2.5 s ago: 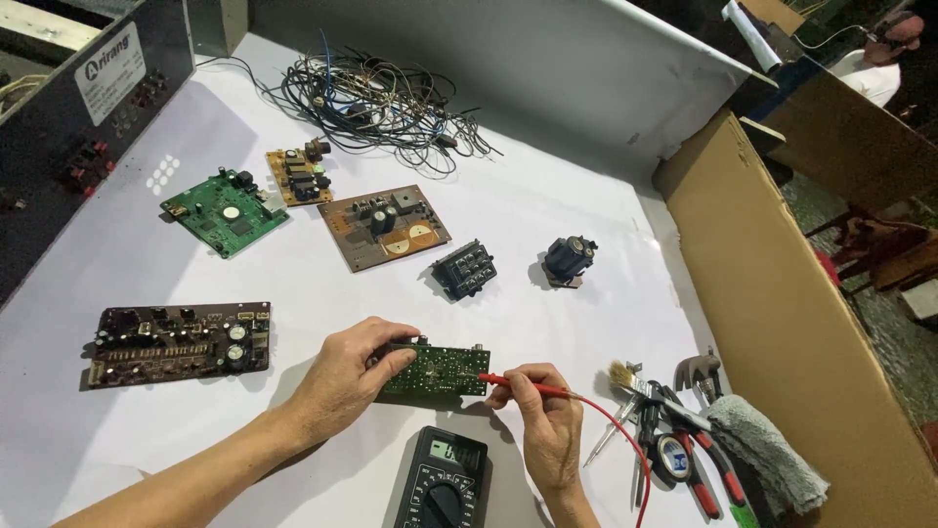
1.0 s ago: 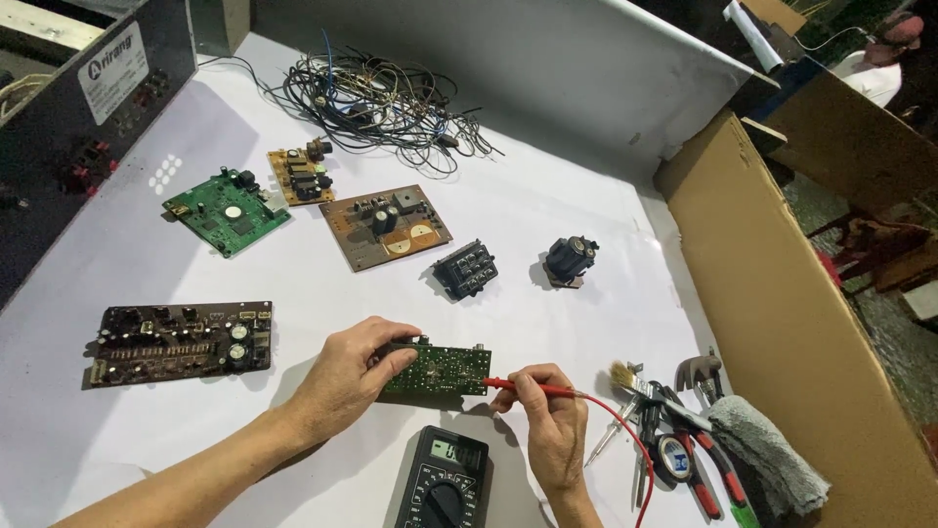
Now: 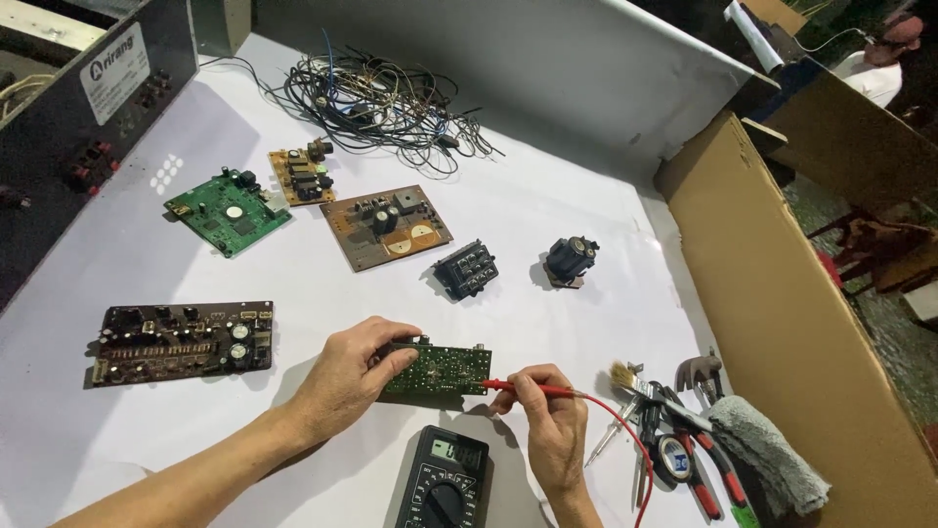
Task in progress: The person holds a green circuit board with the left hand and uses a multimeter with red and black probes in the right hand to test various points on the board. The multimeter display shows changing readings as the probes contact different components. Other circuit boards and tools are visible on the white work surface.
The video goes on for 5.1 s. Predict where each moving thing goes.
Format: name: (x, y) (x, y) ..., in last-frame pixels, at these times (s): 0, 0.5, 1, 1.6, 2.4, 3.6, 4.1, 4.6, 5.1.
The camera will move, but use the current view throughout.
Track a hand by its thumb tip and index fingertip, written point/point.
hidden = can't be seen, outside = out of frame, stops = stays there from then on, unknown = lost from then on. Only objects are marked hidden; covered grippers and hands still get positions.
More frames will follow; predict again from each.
right hand: (519, 377)/(507, 385) (516, 378)/(505, 388) (513, 381)/(502, 389) (503, 376)/(492, 387) (499, 384)/(492, 384) stops

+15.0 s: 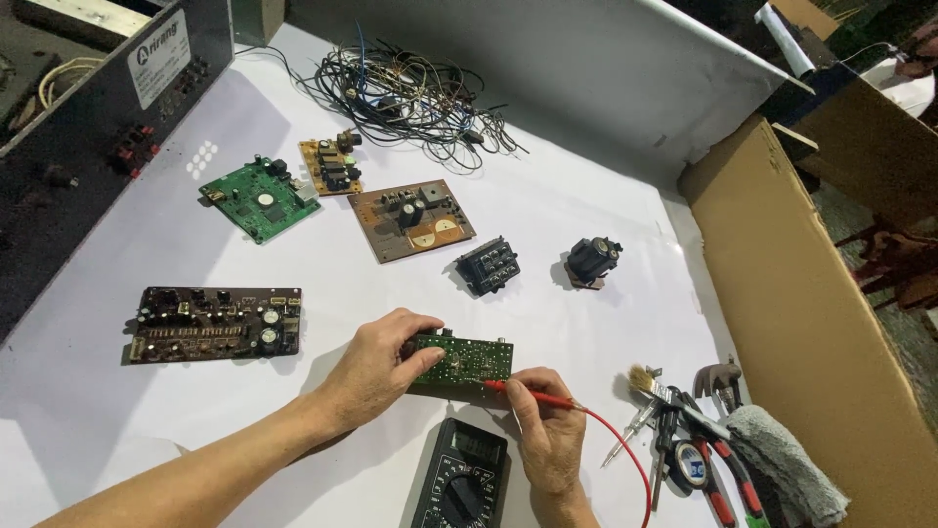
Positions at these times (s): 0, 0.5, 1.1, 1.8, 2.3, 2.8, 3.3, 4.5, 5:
dark green rectangular circuit board: (457, 362) (458, 361) (468, 338) (471, 360) (491, 372) stops
red multimeter probe: (529, 393) (528, 394) (538, 357) (531, 362) (541, 388) (542, 395) (535, 402) stops
left hand: (437, 350)/(442, 329) (437, 350)/(441, 327) (447, 367)/(449, 305) (451, 382)/(456, 338) (477, 403)/(477, 348) stops
right hand: (513, 386)/(510, 387) (516, 383)/(508, 390) (531, 347)/(518, 349) (516, 361)/(511, 356) (530, 382)/(517, 384) (529, 388)/(520, 388) (518, 396)/(511, 387) stops

